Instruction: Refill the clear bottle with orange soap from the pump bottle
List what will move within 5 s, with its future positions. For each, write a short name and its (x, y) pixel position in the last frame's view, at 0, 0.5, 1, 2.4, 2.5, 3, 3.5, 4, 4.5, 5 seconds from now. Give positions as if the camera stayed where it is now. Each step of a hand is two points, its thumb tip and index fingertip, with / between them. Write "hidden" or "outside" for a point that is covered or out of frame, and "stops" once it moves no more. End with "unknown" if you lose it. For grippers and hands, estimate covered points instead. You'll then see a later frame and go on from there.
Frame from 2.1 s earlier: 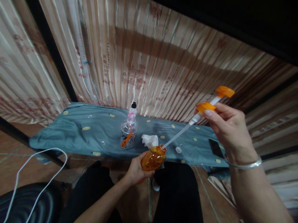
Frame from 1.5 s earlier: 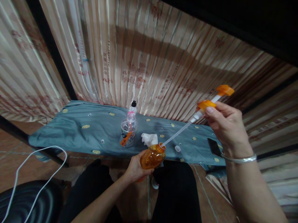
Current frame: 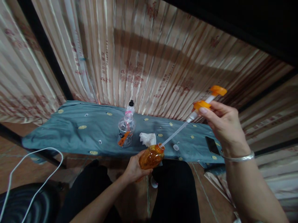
orange pump head with tube: (193, 116) (200, 115) (194, 115) (198, 112) (200, 111) (197, 111) (201, 111) (199, 113) (210, 112) (205, 110)
right hand: (200, 110)/(199, 105) (203, 107)/(201, 105) (201, 109)/(198, 109) (206, 105)/(201, 106) (207, 104)/(203, 106) (205, 104)/(202, 106) (205, 104)/(202, 104) (207, 106)/(204, 106) (212, 104)/(209, 103) (213, 104)/(210, 103)

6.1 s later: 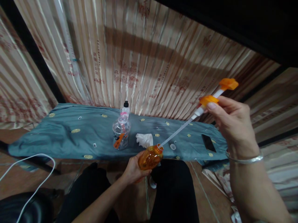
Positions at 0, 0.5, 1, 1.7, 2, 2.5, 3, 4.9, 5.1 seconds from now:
orange pump head with tube: (199, 112) (199, 113) (195, 111) (200, 113) (199, 112) (202, 111) (194, 110) (225, 109) (201, 108)
left hand: (152, 174)/(151, 153) (152, 174)/(151, 153) (152, 174)/(151, 152) (152, 174)/(151, 153) (153, 173)/(151, 153) (152, 174)/(151, 152) (152, 172)/(151, 152) (152, 167)/(151, 150) (154, 167)/(153, 150)
right hand: (205, 105)/(203, 103) (205, 105)/(203, 100) (202, 106)/(200, 106) (204, 106)/(202, 103) (205, 105)/(203, 103) (206, 103)/(204, 101) (202, 105)/(201, 102) (233, 106)/(231, 104) (199, 111)/(204, 106)

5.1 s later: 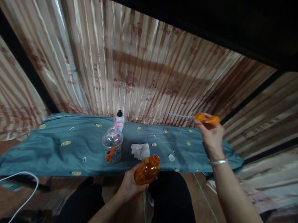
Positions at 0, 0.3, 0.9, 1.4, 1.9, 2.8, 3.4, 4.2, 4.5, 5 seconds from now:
orange soap bottle: (147, 171) (148, 171) (150, 166) (158, 179) (151, 188) (144, 186) (151, 163) (162, 155) (164, 155) (166, 154)
orange pump head with tube: (197, 118) (169, 127) (169, 133) stops
clear plastic bottle with orange tag: (113, 146) (113, 146) (113, 146) (113, 146) (113, 146) (113, 143) (124, 143) (131, 146) stops
left hand: (148, 187)/(148, 165) (151, 185)/(151, 164) (155, 178)/(154, 159) (165, 191)/(165, 170) (156, 206)/(157, 170) (121, 152)/(100, 135) (127, 152)/(120, 136) (131, 154)/(127, 139) stops
right hand: (195, 121)/(200, 115) (167, 128)/(167, 125) (174, 138)/(170, 132) (159, 207)/(154, 182) (145, 214)/(142, 188) (137, 202)/(143, 183) (147, 175)/(154, 163) (163, 166)/(167, 153) (165, 165)/(170, 152) (169, 165)/(173, 151)

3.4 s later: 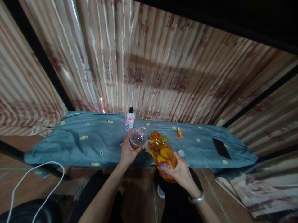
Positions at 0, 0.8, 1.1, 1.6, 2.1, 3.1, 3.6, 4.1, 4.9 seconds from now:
orange soap bottle: (164, 156) (175, 149) (176, 149) (178, 148) stops
clear plastic bottle with orange tag: (137, 138) (143, 141) stops
left hand: (140, 145)/(133, 131) (144, 148)/(139, 133) stops
right hand: (161, 167)/(167, 156) (176, 159)/(180, 147) (178, 158)/(182, 146) (183, 158)/(186, 146) (184, 158)/(186, 144) (186, 158)/(188, 140) stops

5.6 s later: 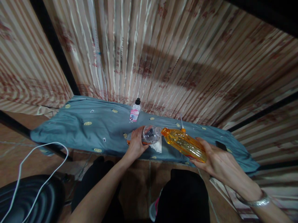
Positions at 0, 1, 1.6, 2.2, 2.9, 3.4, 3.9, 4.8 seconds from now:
right hand: (193, 156)/(196, 138) (195, 156)/(197, 138) (196, 156)/(197, 137) (197, 154)/(198, 137) (197, 153)/(198, 136) (198, 151)/(198, 136) stops

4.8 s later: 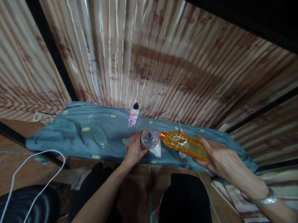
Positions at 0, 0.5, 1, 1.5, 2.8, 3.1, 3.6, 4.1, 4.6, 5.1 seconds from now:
orange soap bottle: (186, 145) (187, 145) (187, 145) (187, 145) (187, 143) (187, 143) (187, 142) (188, 142) (187, 141) (179, 143)
right hand: (198, 154)/(196, 137) (199, 153)/(197, 136) (199, 152)/(197, 136) (200, 153)/(197, 136) (201, 150)/(197, 135) (202, 150)/(196, 134) (202, 150)/(197, 134) (202, 150)/(197, 134) (204, 149)/(197, 131) (185, 155)/(188, 138)

